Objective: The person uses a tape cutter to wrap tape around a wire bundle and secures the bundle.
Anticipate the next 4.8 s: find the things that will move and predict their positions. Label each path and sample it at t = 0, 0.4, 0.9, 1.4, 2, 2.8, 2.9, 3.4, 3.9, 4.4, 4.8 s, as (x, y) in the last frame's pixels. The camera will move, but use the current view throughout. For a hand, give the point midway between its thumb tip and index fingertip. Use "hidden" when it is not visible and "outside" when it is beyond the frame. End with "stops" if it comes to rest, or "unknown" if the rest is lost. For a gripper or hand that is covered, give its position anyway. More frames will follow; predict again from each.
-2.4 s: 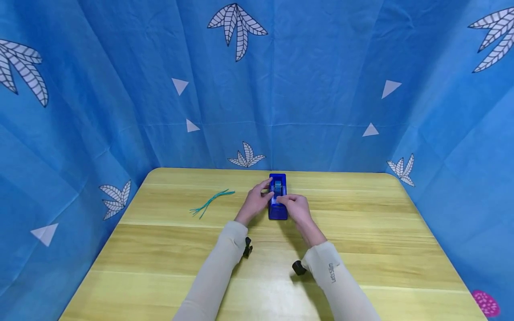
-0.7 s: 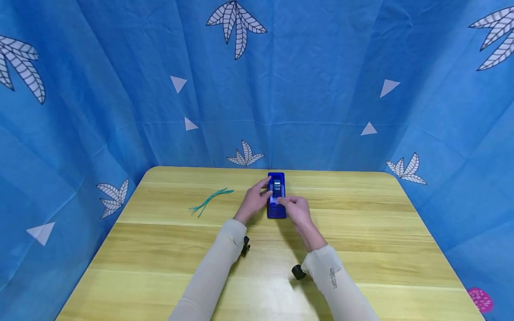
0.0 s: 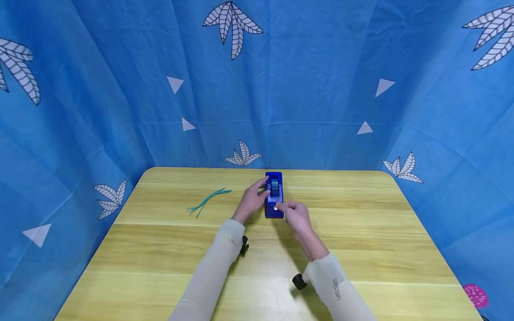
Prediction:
clear tape strip: (275, 202) (275, 205) (275, 207) (277, 210) (275, 216) (275, 225) (274, 226) (274, 233) (273, 239) (274, 243) (274, 243)
right hand: (278, 205) (278, 211) (279, 215) (281, 217) (278, 226) (277, 243) (276, 246) (274, 263) (275, 272) (275, 280) (276, 281)

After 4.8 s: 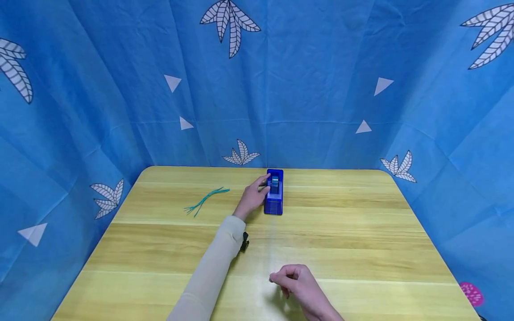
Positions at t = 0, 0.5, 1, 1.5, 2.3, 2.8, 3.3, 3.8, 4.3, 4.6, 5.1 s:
left hand: (271, 179) (271, 178) (271, 178) (270, 179) (244, 180) (210, 189) (203, 197) (203, 200) stops

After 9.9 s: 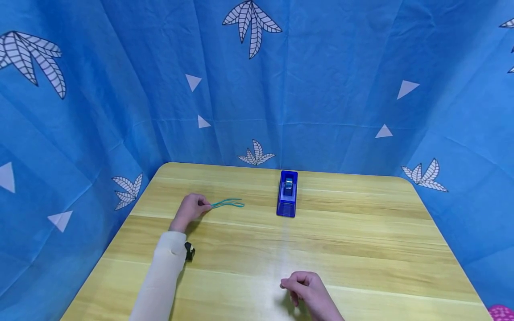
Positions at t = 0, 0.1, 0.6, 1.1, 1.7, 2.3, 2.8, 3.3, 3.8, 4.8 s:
green wire bundle: (215, 205) (216, 205) (220, 206) (237, 211) (261, 225) (277, 241) (282, 252) (284, 258) (284, 264) (285, 270)
left hand: (213, 207) (213, 207) (217, 206) (234, 212) (257, 225) (273, 241) (278, 251) (279, 259) (279, 265) (278, 273)

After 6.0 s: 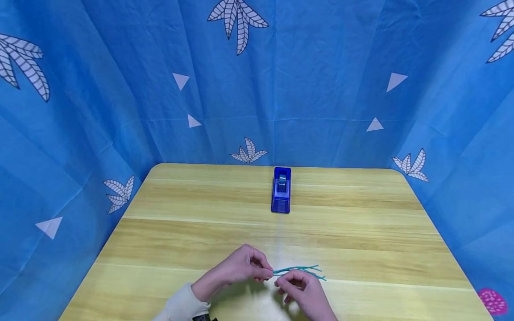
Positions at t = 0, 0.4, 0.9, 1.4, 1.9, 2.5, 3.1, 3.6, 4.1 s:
right hand: (278, 281) (277, 282) (277, 280) (278, 278) (278, 279) (278, 274) (302, 260) (285, 262) (283, 271)

